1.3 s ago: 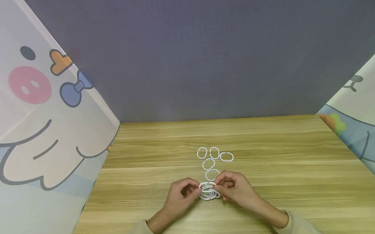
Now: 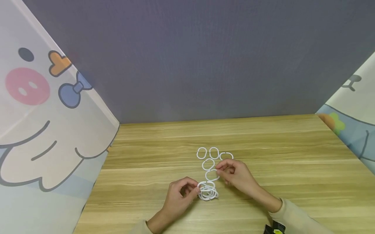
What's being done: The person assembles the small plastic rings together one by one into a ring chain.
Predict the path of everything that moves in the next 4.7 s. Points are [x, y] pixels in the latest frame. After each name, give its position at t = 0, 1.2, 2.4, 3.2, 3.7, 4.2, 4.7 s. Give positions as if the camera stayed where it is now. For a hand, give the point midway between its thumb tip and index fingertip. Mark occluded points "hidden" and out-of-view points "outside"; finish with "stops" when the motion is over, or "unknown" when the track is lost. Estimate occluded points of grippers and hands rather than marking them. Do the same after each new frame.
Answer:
white plastic ring: [212, 175] [212, 176] [219, 180] [218, 174] [219, 171] [215, 180] [213, 184]
right hand: [217, 175] [217, 176] [221, 177] [220, 171] [220, 167] [216, 174] [213, 180]

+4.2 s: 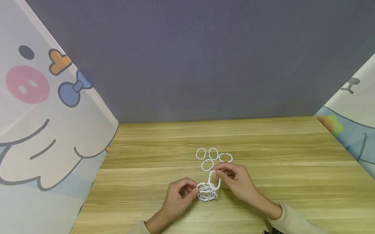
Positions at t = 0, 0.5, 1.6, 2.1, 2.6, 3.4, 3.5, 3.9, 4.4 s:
white plastic ring: [214, 180] [212, 185] [214, 181] [216, 178] [216, 177] [210, 183] [209, 184] [206, 188] [205, 188]
right hand: [216, 175] [212, 180] [215, 178] [222, 178] [224, 179] [217, 189] [217, 190] [213, 195] [215, 191]

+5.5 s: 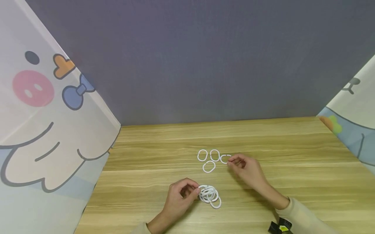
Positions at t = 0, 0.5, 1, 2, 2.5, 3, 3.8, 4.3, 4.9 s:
white plastic ring: [227, 159] [227, 159] [227, 160] [228, 163] [231, 167] [232, 169] [229, 168] [223, 174] [217, 187]
right hand: [230, 166] [232, 161] [233, 162] [234, 163] [233, 164] [234, 166] [231, 165] [225, 171] [217, 182]

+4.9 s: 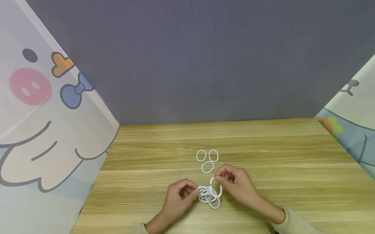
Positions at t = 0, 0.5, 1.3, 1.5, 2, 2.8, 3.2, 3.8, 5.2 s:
white plastic ring: [216, 187] [213, 190] [216, 181] [216, 179] [213, 177] [206, 183] [204, 187] stops
right hand: [216, 183] [212, 187] [216, 177] [217, 175] [218, 176] [213, 187] [211, 192] [212, 189] [213, 169]

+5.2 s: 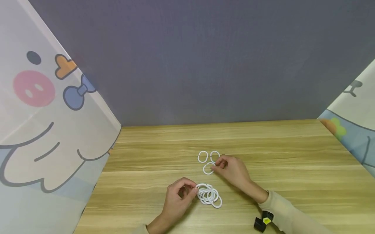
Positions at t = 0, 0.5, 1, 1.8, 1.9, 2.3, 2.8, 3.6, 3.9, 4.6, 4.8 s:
white plastic ring: [209, 169] [213, 173] [217, 176] [219, 176] [219, 176] [219, 174] [218, 175] [210, 182] [210, 184] [214, 176] [214, 175]
right hand: [214, 170] [216, 172] [218, 173] [218, 173] [219, 174] [220, 170] [219, 170] [210, 179] [211, 180] [220, 176] [220, 176]

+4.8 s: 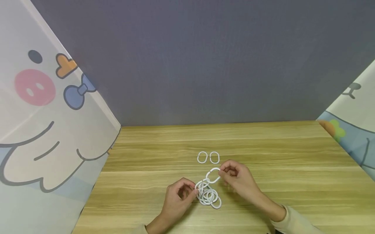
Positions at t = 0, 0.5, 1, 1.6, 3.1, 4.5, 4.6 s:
white plastic ring: [214, 175] [212, 174] [208, 178] [204, 186] stops
right hand: [220, 176] [220, 180] [216, 187] [211, 194] [219, 165] [215, 159] [215, 160]

